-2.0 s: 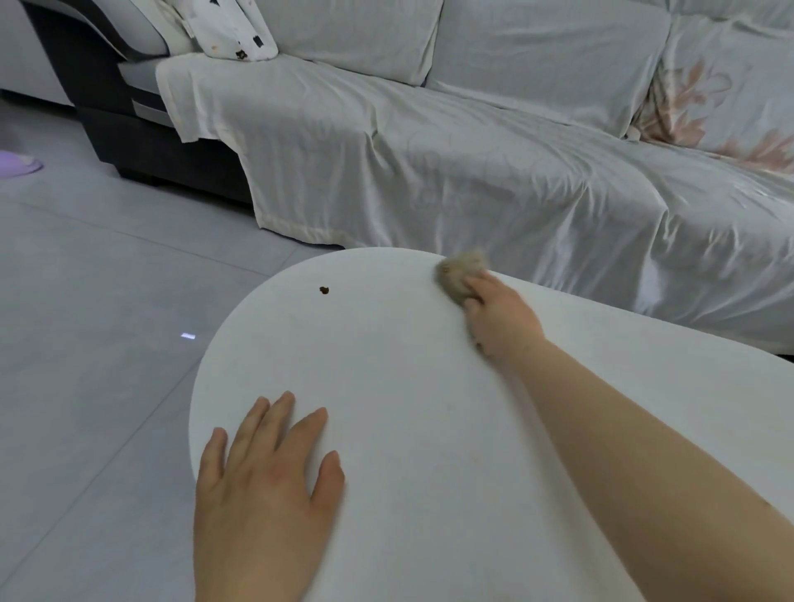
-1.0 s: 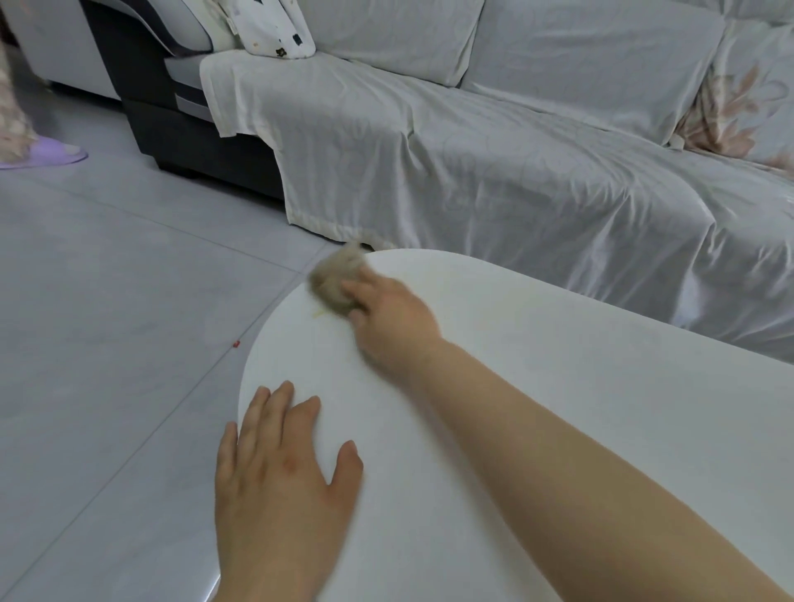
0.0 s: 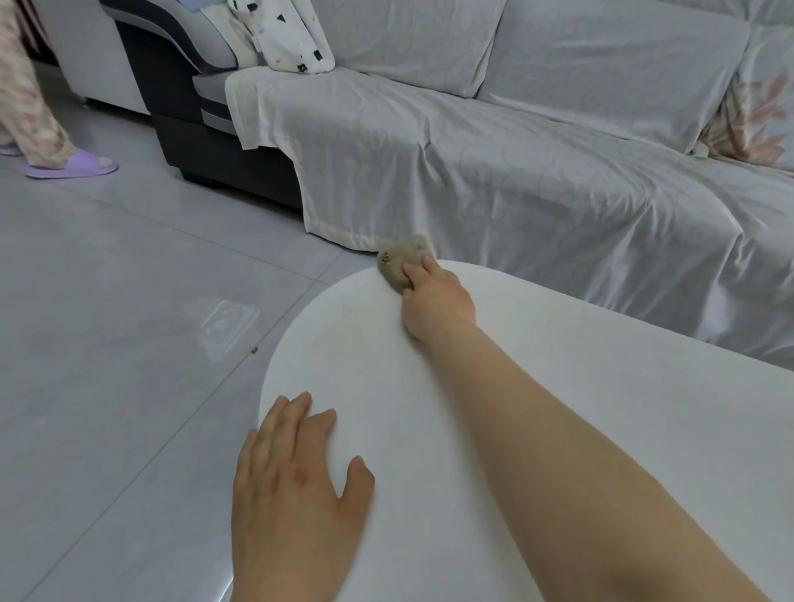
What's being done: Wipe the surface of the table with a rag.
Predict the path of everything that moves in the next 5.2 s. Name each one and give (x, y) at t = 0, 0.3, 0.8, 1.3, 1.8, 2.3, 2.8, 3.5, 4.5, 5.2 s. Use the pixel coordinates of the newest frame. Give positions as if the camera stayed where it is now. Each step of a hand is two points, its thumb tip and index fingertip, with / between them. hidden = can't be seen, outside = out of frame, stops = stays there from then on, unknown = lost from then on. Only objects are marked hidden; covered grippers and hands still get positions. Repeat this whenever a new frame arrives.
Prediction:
grey-green cleaning rag: (403, 263) (368, 288) (373, 315) (495, 349) (483, 511) outside outside (591, 589) (662, 394) (291, 345)
left hand: (360, 465)/(334, 409) (360, 463)/(336, 405) (367, 471)/(334, 412) (341, 450)/(324, 404) (312, 512)/(308, 444) (502, 514)/(524, 452) outside (533, 502)/(595, 522) (429, 545)/(404, 482) (352, 461)/(259, 399)
right hand: (411, 286)/(401, 260) (392, 314)/(372, 286) (400, 347)/(376, 313) (504, 387)/(489, 343) (513, 571)/(472, 495) outside/(597, 551) outside (674, 549)/(633, 507) (667, 419)/(668, 380) (323, 360)/(291, 335)

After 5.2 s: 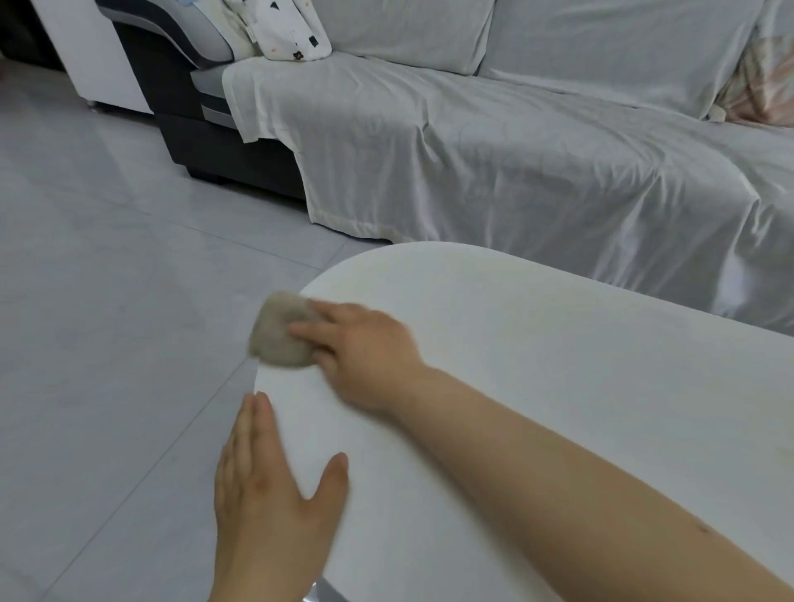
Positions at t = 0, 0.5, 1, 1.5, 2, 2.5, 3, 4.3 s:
grey-green cleaning rag: (284, 330) (331, 283) (418, 253) (576, 273) (586, 330) (414, 350) (386, 418) outside
left hand: (342, 438)/(252, 381) (341, 445)/(261, 380) (340, 445)/(267, 381) (339, 443)/(283, 379) (271, 447)/(262, 386) (243, 429)/(262, 384) (202, 426)/(230, 387) (461, 582)/(416, 526)
right hand: (315, 343)/(284, 321) (356, 299)/(332, 275) (431, 270)/(418, 248) (582, 293)/(580, 272) (598, 358)/(592, 321) (439, 378)/(417, 333) (426, 449)/(392, 406) outside

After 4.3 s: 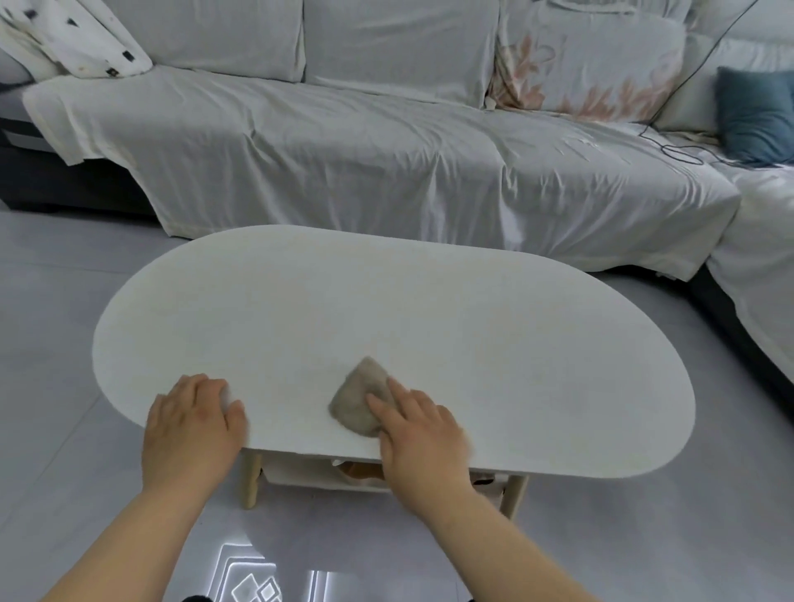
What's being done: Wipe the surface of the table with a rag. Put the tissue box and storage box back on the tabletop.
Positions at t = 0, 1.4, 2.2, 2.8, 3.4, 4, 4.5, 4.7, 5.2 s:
grey-green cleaning rag: (362, 398) (335, 331) (606, 369) (643, 372) (658, 397) stops
dark green tissue box: hidden hidden hidden hidden (422, 468) (427, 448) (446, 480) (450, 533) (520, 558)
left hand: (233, 405)/(218, 397) (292, 376)/(285, 354) (410, 407)/(400, 375) (405, 411)/(401, 379) (337, 535)/(345, 516) (395, 444)/(391, 426) (409, 498)/(416, 492) (453, 565)/(420, 548) outside/(503, 570)
right hand: (385, 442)/(367, 402) (358, 348)/(340, 318) (608, 392)/(613, 363) (626, 390)/(645, 356) (462, 535)/(461, 506) (440, 451)/(439, 442) (463, 497)/(457, 495) (481, 562)/(473, 556) outside

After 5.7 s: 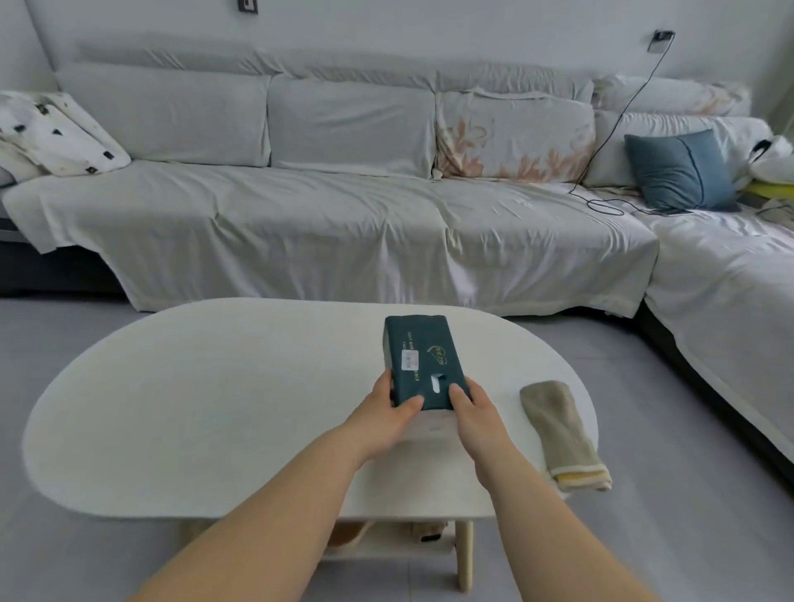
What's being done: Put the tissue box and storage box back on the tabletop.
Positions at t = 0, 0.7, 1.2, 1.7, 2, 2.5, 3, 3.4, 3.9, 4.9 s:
dark green tissue box: (423, 370) (430, 340) (436, 339) stops
orange flower-shaped storage box: (347, 536) (347, 536) (347, 536) (347, 536) (347, 536) (347, 536) (347, 536) (347, 536) (324, 518) (338, 539)
small clear plastic container: (274, 522) (274, 522) (274, 522) (274, 522) (270, 516) (226, 524) (211, 525) (213, 534) (226, 541) (226, 541)
left hand: (423, 388)/(409, 358) (420, 346)/(412, 327) (368, 469)/(387, 460) (253, 584)/(249, 571) (263, 523)/(264, 504) (231, 547)/(233, 516) (223, 547)/(223, 522) (231, 558)/(229, 521) (289, 547)/(288, 515) (307, 562)/(294, 577)
right hand: (452, 383)/(446, 368) (444, 340)/(455, 337) (439, 440)/(428, 451) (358, 596)/(356, 569) (289, 525)/(298, 502) (260, 537)/(259, 505) (239, 559)/(246, 512) (281, 563)/(275, 517) (354, 496)/(371, 480) (361, 564)/(373, 563)

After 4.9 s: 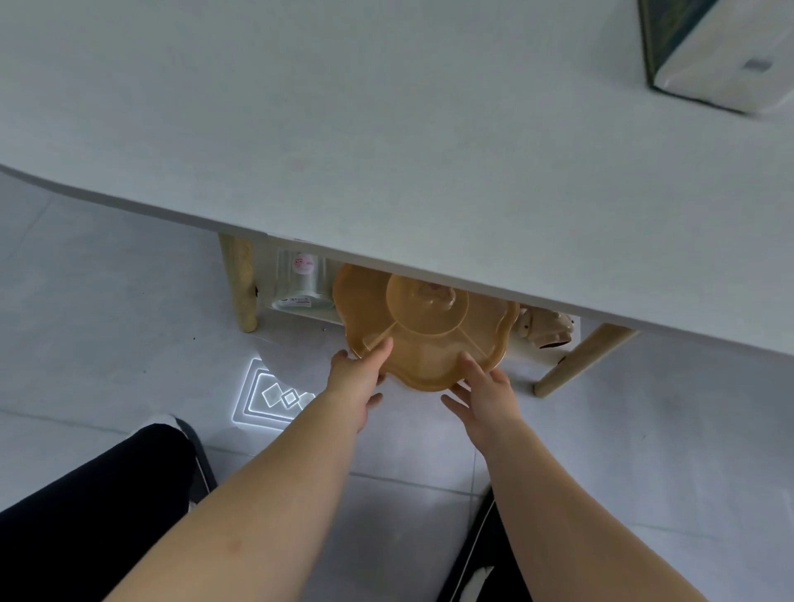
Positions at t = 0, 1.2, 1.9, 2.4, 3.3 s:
orange flower-shaped storage box: (426, 320) (414, 518) (479, 93) (461, 74) outside
right hand: (456, 354)/(462, 354) outside (764, 81)/(656, 170) (634, 83)/(594, 156) (608, 49)/outside

